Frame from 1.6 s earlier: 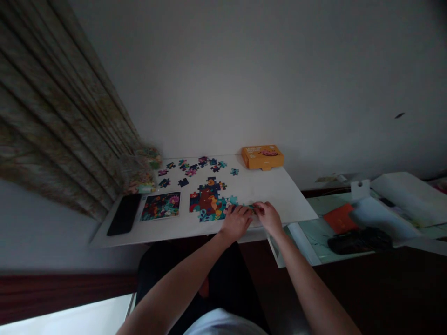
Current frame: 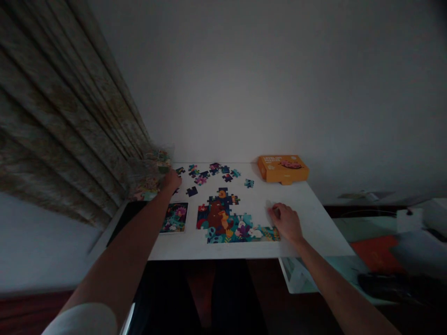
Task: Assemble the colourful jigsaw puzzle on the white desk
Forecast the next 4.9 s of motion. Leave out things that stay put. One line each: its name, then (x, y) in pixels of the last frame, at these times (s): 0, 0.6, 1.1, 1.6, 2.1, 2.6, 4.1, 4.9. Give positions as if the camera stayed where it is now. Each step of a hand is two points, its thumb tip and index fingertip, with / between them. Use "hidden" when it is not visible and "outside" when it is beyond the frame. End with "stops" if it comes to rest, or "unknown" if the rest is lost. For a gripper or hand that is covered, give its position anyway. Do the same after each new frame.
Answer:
pink flower puzzle piece: (200, 181) (205, 182) (209, 198) (205, 193) stops
dark purple and pink edge puzzle piece: (214, 167) (214, 167) (213, 168) (217, 167) (246, 174) (257, 182) (255, 185) (252, 192)
teal leafy corner puzzle piece: (249, 183) (249, 183) (249, 183) (249, 183) (249, 183) (249, 183) (236, 175) (199, 232)
left hand: (180, 178)/(178, 175) (206, 183)/(203, 179) (207, 202)/(210, 194) (204, 197)/(206, 191) (196, 172)/(199, 169) (197, 168)/(195, 165) (235, 180)/(235, 179) (199, 230)/(202, 227)
right hand: (270, 210)/(273, 211) (250, 198)/(249, 196) (214, 169)/(212, 166) (214, 173)/(216, 168) (243, 176)/(247, 174) (257, 180)/(260, 180) (252, 184)/(258, 185) (250, 196)/(252, 190)

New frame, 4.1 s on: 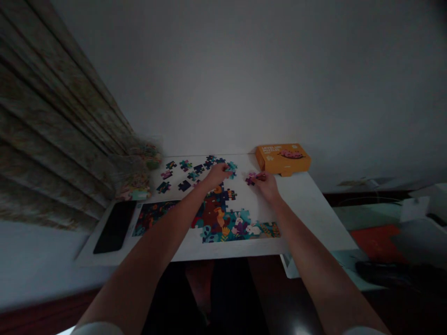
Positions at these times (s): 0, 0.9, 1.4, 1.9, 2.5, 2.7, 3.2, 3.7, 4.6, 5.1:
dark purple and pink edge puzzle piece: (252, 178) (249, 185) (250, 185) (271, 204) (269, 203) (262, 194) stops
teal leafy corner puzzle piece: (231, 168) (193, 232) (196, 237) (196, 236) hidden hidden hidden hidden hidden (194, 236)
left hand: (231, 174)/(231, 172) (192, 229)/(196, 226) (198, 243)/(204, 233) (199, 243)/(204, 233) (200, 243)/(206, 231) (200, 244)/(207, 230) (204, 250)/(208, 231) (203, 255)/(206, 235) (201, 249)/(207, 238) (190, 185)/(193, 179)
right hand: (249, 177)/(256, 178) (247, 189)/(249, 183) (246, 189)/(251, 182) (272, 206)/(272, 199) (268, 205)/(269, 200) (264, 195)/(263, 192) (239, 226)/(236, 215) (235, 230)/(233, 217) (231, 224)/(228, 213) (212, 221)/(209, 210)

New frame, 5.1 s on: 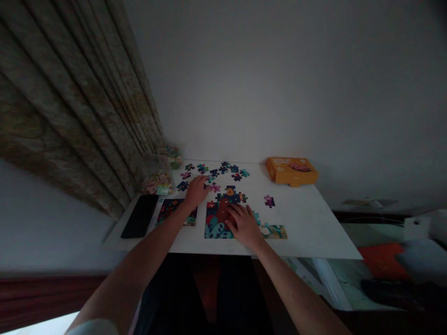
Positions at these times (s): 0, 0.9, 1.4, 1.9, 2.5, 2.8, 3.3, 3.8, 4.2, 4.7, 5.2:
green and navy edge puzzle piece: (203, 170) (234, 194) (250, 216) (280, 216) (275, 217) stops
left hand: (208, 186)/(211, 181) (230, 199)/(235, 190) (244, 227)/(250, 219) (275, 249)/(277, 237) (273, 246)/(277, 236) (270, 237)/(275, 230) (266, 203)/(271, 197) (270, 209)/(273, 206) (271, 209)/(274, 210) (272, 217)/(277, 210) (273, 223)/(276, 213)
right hand: (227, 220)/(224, 209) (245, 207)/(244, 202) (245, 220)/(239, 211) (280, 216)/(281, 211) (276, 218)/(276, 213) (281, 228)/(276, 222) stops

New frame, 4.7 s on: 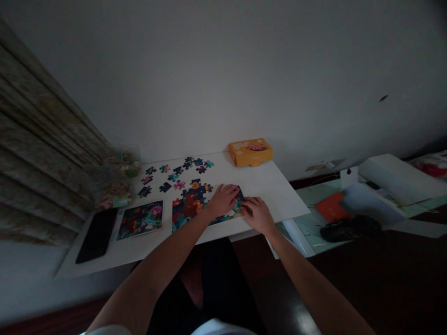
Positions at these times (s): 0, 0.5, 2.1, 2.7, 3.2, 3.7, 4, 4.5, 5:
teal and pink puzzle piece: (164, 168) (164, 168) (164, 168) (164, 168) (164, 168) (168, 172) (189, 187) (225, 204) (228, 193)
left hand: (235, 199)/(240, 192) (236, 205)/(239, 195) (242, 205)/(243, 193) (156, 187)/(156, 180) (166, 170)/(163, 167) (167, 169)/(167, 173) (190, 191)/(190, 195) (221, 211)/(223, 206) (227, 199)/(233, 192)
right hand: (242, 207)/(239, 205) (242, 207)/(238, 205) (234, 198)/(231, 188) (231, 193)/(231, 187) (236, 187)/(237, 187) (238, 187)/(239, 186) (235, 195)/(235, 193) (227, 205)/(229, 203) (239, 193)/(236, 191)

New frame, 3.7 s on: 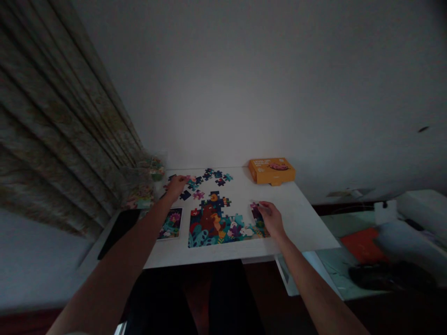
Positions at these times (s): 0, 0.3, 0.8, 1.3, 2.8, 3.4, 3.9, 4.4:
teal and pink puzzle piece: (191, 180) (211, 198) (245, 221) (248, 210) stops
left hand: (191, 177)/(189, 181) (212, 202)/(210, 206) (240, 227)/(242, 223) (246, 215)/(253, 209) (249, 219)/(254, 211) (218, 237)/(220, 222) (207, 226)/(209, 217) (203, 229)/(206, 211)
right hand: (259, 205)/(259, 203) (257, 213)/(256, 211) (249, 222)/(249, 220) (260, 211)/(256, 209) (256, 219)/(253, 211) (254, 221)/(253, 215) (202, 203)/(198, 200) (173, 192)/(164, 186)

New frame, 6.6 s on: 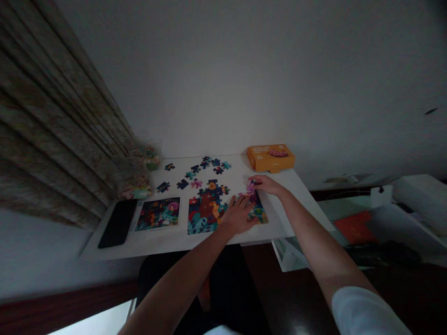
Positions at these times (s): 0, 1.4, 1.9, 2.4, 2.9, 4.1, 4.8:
pink flower puzzle piece: (196, 183) (196, 183) (196, 183) (196, 183) (196, 183) (198, 183) (222, 190)
left hand: (258, 218)/(255, 204) (257, 218)/(254, 204) (255, 218)/(254, 204) (234, 198)/(238, 202) (166, 191)/(168, 181) (198, 188)/(199, 181) (217, 189)/(218, 184)
right hand: (251, 188)/(248, 182) (252, 195)/(247, 189) (250, 199)/(247, 191) (246, 202)/(248, 192) (246, 202)/(247, 194) (258, 194)/(253, 193) (257, 195)/(256, 192)

